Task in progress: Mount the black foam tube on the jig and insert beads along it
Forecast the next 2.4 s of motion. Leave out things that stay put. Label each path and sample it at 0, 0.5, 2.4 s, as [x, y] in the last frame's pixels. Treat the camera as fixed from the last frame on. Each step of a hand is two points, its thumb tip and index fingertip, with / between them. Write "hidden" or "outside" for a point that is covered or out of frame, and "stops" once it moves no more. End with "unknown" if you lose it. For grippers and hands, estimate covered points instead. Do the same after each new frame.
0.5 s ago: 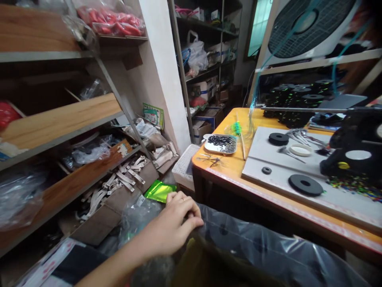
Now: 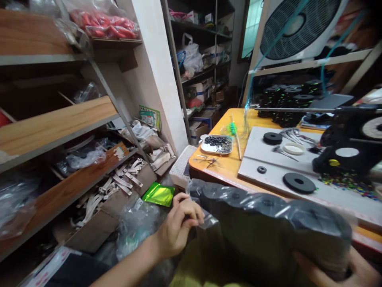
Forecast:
block of black foam tubes: [275, 238] [282, 231] [224, 214]
clear plastic wrapper bag: [251, 215] [242, 210] [145, 173]
left hand: [193, 220]/[194, 223] [213, 229]/[227, 225] [165, 167]/[167, 168]

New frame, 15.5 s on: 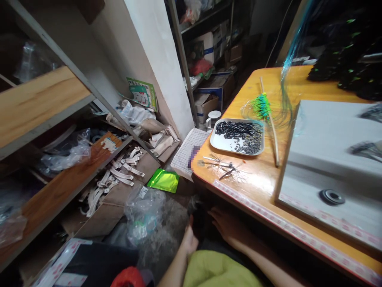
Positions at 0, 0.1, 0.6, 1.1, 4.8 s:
left hand: [192, 215]/[201, 215] [188, 217]/[193, 217] [170, 213]/[176, 214] [181, 209]/[191, 209] [192, 210]/[189, 209]
right hand: [214, 221]/[207, 212] [217, 231]/[209, 222] [221, 233]/[211, 225] [223, 233]/[212, 228] [222, 234]/[212, 229]

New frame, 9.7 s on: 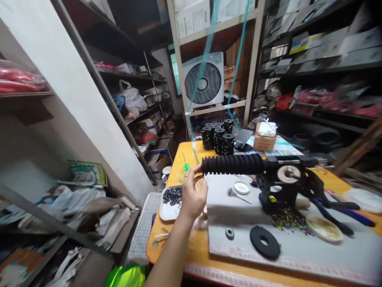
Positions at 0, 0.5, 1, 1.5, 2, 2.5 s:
ribbed black foam tube: [232, 165] [220, 162] [224, 163] [224, 165] [222, 163] [234, 162]
small metal ring nut: [230, 233] [230, 233] [230, 233] [231, 232] [192, 169] [202, 165]
left hand: [204, 179]/[203, 167] [216, 210]/[207, 190] [259, 241]/[261, 222] [237, 240]/[229, 217] [196, 170]/[191, 166] [200, 164]/[199, 164]

